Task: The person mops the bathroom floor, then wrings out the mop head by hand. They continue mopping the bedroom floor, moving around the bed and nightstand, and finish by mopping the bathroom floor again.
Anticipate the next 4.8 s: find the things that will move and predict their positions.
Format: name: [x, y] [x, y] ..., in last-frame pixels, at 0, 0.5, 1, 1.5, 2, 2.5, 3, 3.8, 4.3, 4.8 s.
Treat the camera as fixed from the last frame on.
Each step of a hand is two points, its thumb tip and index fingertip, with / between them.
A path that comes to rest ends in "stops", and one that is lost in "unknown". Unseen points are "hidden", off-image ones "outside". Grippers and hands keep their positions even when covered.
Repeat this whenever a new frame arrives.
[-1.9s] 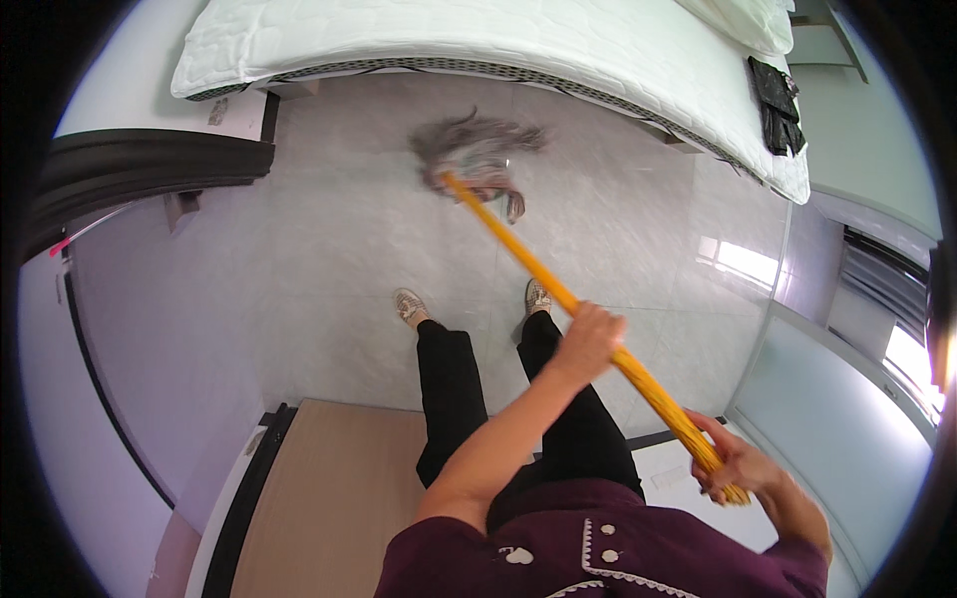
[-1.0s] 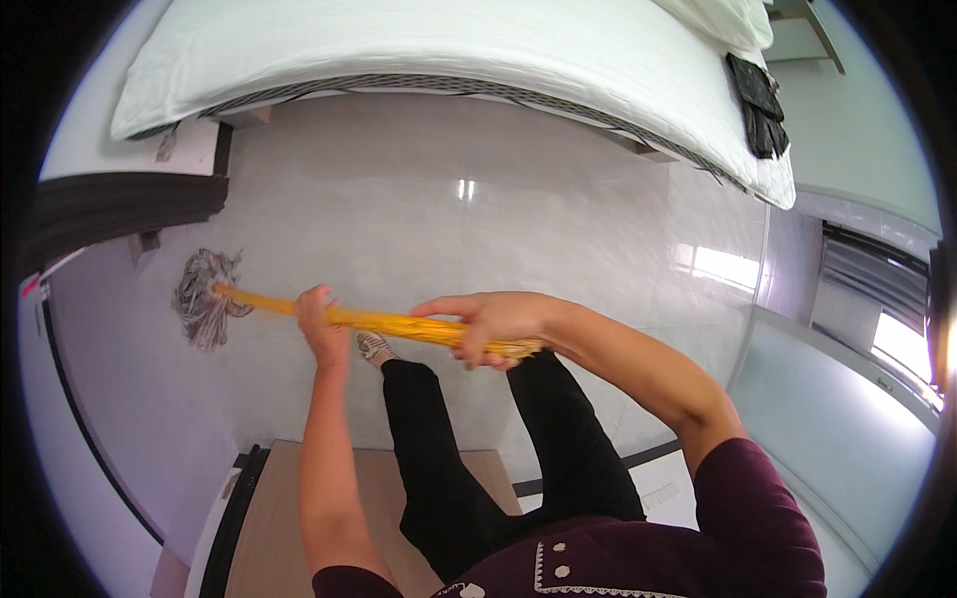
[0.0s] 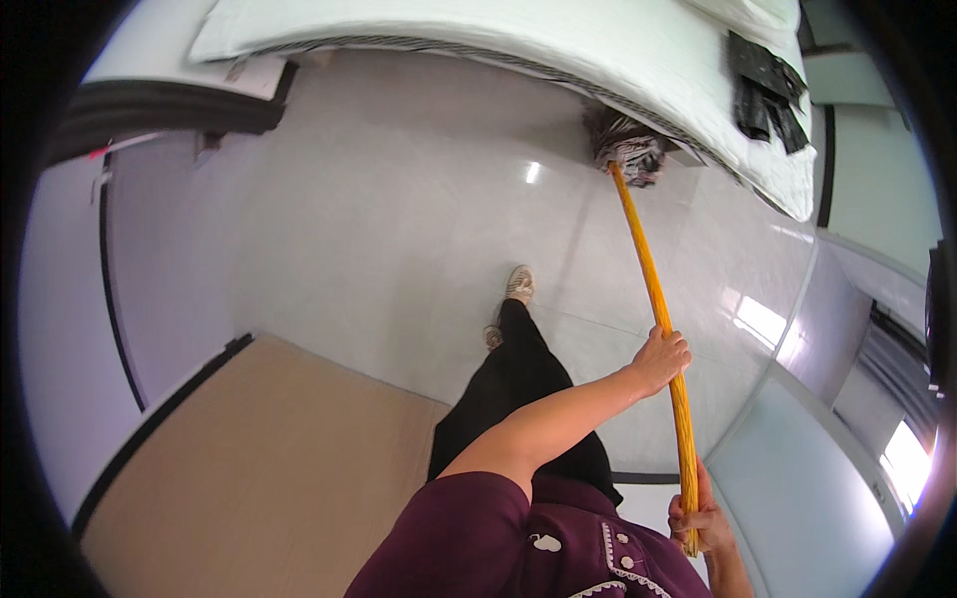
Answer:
string mop with yellow handle: [652, 284] [388, 356] [407, 380] [671, 329] [574, 366] [373, 424] [478, 390] [683, 456] [669, 471] [687, 459]
light wooden door with metal handle: [254, 471] [254, 471] [254, 471] [254, 471] [254, 471] [254, 471] [254, 471] [254, 471] outside outside
left hand: [672, 365]/[674, 364] [471, 371]/[457, 371] [469, 379]/[464, 370] [738, 377]/[738, 370] [663, 391]/[664, 383] [370, 408]/[361, 395] [534, 391]/[535, 375] [507, 495]/[498, 491] outside outside
right hand: [676, 528]/[695, 454] [551, 475]/[517, 416] [568, 451]/[531, 408] [791, 491]/[789, 444] [737, 506]/[730, 450] [438, 487]/[414, 447] [631, 485]/[607, 440] [769, 521]/[767, 491] [772, 496]/[765, 484] [776, 498]/[766, 474]

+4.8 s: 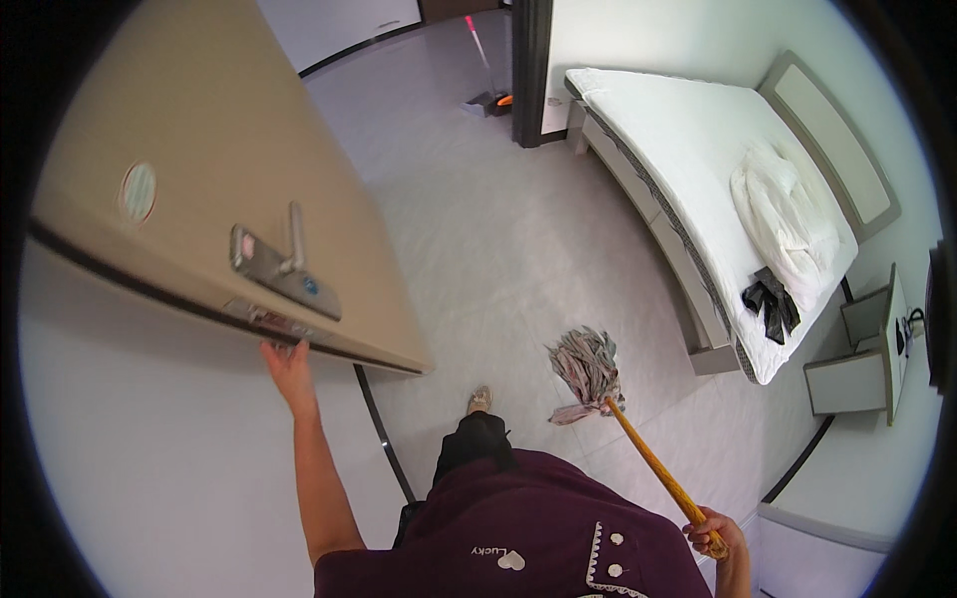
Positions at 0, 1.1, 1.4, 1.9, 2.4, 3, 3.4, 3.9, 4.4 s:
string mop with yellow handle: [634, 437] [616, 440] [636, 456] [632, 445] [534, 383] [394, 279] [400, 325] [431, 389] [404, 358]
light wooden door with metal handle: [224, 187] [424, 171] [429, 171] [453, 202] stops
left hand: [302, 341]/[274, 325] [504, 184]/[476, 174] [545, 200]/[514, 183] [662, 505]/[667, 497] [575, 438]/[576, 435] [392, 278]/[392, 271] [431, 361]/[431, 362] [480, 436]/[482, 431] [444, 386]/[444, 374]
right hand: [701, 529]/[691, 507] [672, 584]/[672, 575] [694, 587]/[697, 582] [712, 571]/[718, 551] [642, 501]/[642, 477] [419, 319]/[427, 306] [479, 417]/[479, 394] [553, 499]/[555, 470] [513, 421]/[507, 402]

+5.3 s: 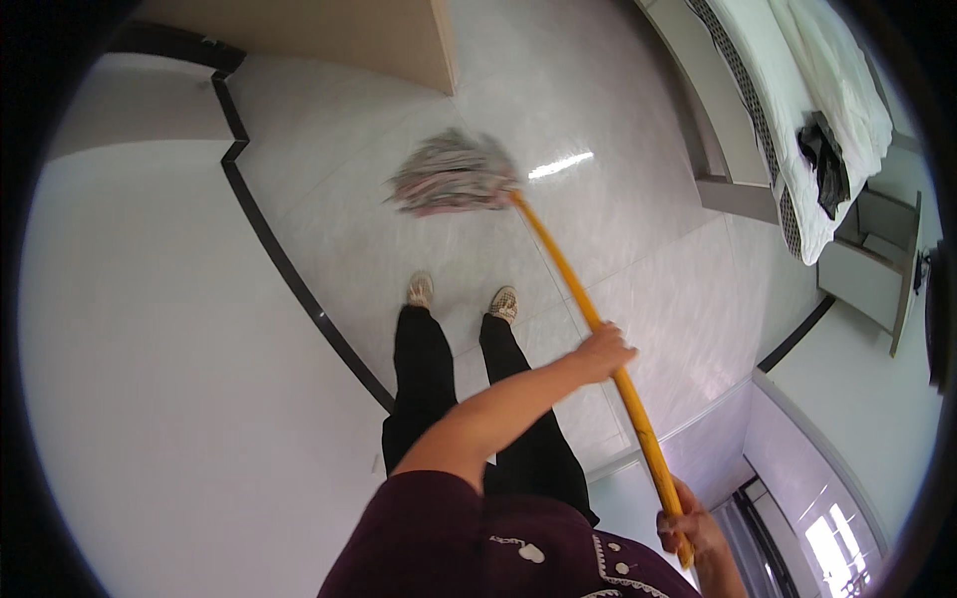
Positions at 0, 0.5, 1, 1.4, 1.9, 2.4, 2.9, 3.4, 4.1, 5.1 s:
string mop with yellow handle: [577, 292] [565, 324] [405, 415] [481, 465] [651, 352] [710, 375] [535, 455] [536, 523] [624, 430] [698, 430]
left hand: [609, 367]/[625, 358] [616, 372]/[622, 365] [478, 411]/[466, 408] [476, 436]/[471, 440] [675, 380]/[685, 369] [729, 399]/[733, 395] [589, 444]/[583, 439] [537, 499]/[532, 500] [635, 415]/[639, 411] [724, 435]/[726, 434]
right hand: [664, 529]/[662, 480] [659, 551]/[673, 485] [581, 528]/[558, 465] [549, 519]/[531, 479] [745, 497]/[734, 459] [763, 528]/[766, 483] [673, 552]/[660, 500] [586, 561]/[562, 535] [729, 488]/[710, 463] [769, 530]/[763, 493]

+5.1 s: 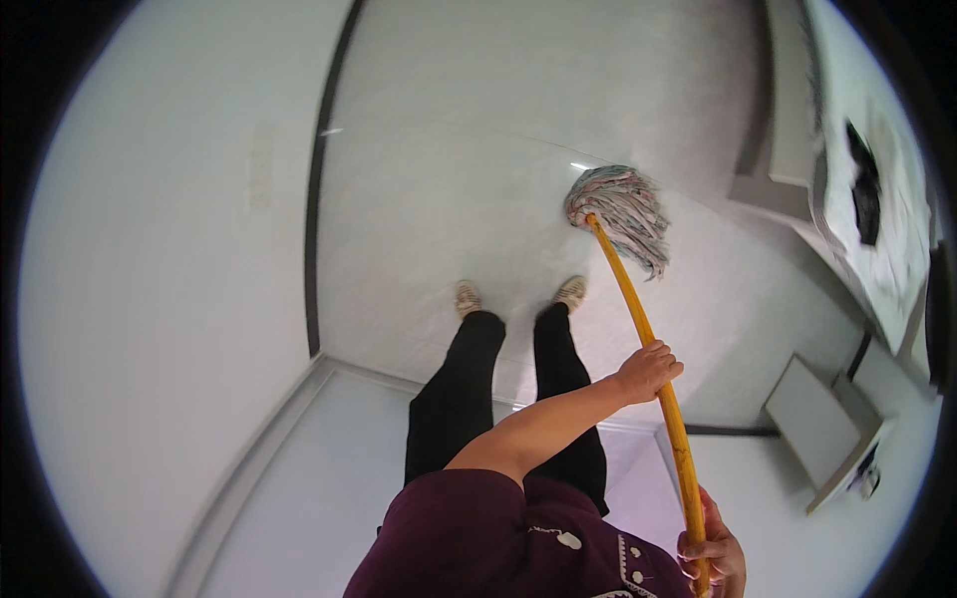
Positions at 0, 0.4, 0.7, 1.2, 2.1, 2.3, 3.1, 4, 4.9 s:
string mop with yellow handle: [641, 324] [438, 280] [337, 367] [393, 356] [681, 377] [586, 359] [432, 410] [716, 403] [724, 377]
left hand: [659, 382]/[667, 376] [509, 301]/[498, 292] [391, 354]/[380, 352] [454, 349]/[448, 345] [710, 412]/[714, 410] [637, 382]/[641, 375] [474, 399]/[469, 397] [682, 434]/[695, 414] [621, 319]/[621, 294]
right hand: [689, 556]/[695, 490] [588, 474]/[580, 381] [397, 409]/[398, 368] [516, 438]/[511, 395] [732, 557]/[744, 507] [689, 539]/[692, 477] [551, 489]/[538, 448] [746, 536]/[750, 500] [756, 538]/[762, 496]

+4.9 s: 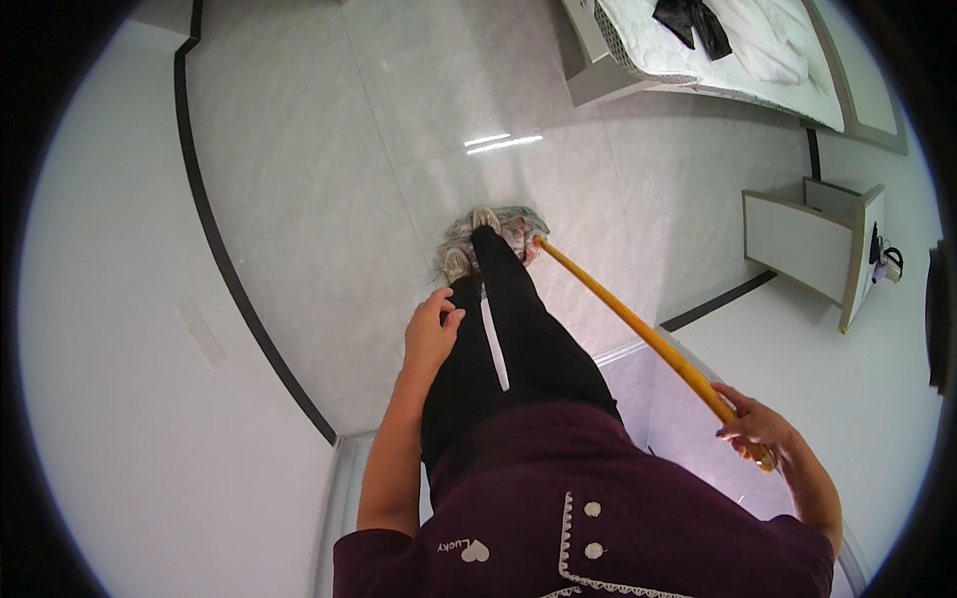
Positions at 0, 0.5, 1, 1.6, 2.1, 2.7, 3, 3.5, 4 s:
string mop with yellow handle: [601, 295] [598, 293] [615, 303] [615, 311] [615, 312] [625, 311] [636, 312] [640, 305] [628, 313]
left hand: [460, 312]/[449, 293] [456, 318]/[445, 298] [457, 325]/[445, 305] [469, 353]/[458, 333] [461, 358]/[449, 339] [455, 367]/[445, 343] [433, 338]/[424, 313] [458, 313]/[454, 289] [453, 315]/[446, 292]

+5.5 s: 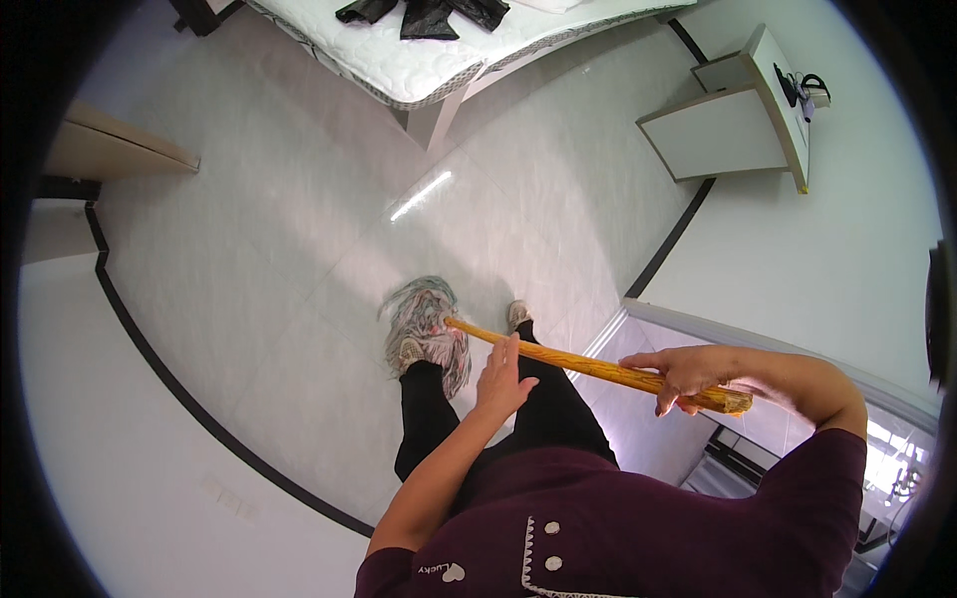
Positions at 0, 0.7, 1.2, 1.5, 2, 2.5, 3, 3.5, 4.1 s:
string mop with yellow handle: [532, 351] [553, 282] [579, 225] [534, 286] [445, 459] [485, 460] [503, 419] [436, 515] [473, 395]
left hand: [532, 380]/[515, 335] [577, 288]/[574, 269] [629, 235]/[628, 229] [598, 268]/[592, 262] [477, 417]/[470, 426] [511, 430]/[506, 430] [557, 378]/[554, 378] [426, 513]/[420, 511] [504, 375]/[493, 368]
right hand: [663, 416]/[626, 368] [732, 345]/[693, 313] [745, 331]/[715, 284] [745, 373]/[694, 305] [576, 437]/[521, 422] [575, 405]/[540, 406] [654, 355]/[612, 352] [482, 514]/[459, 505] [619, 374]/[582, 363]

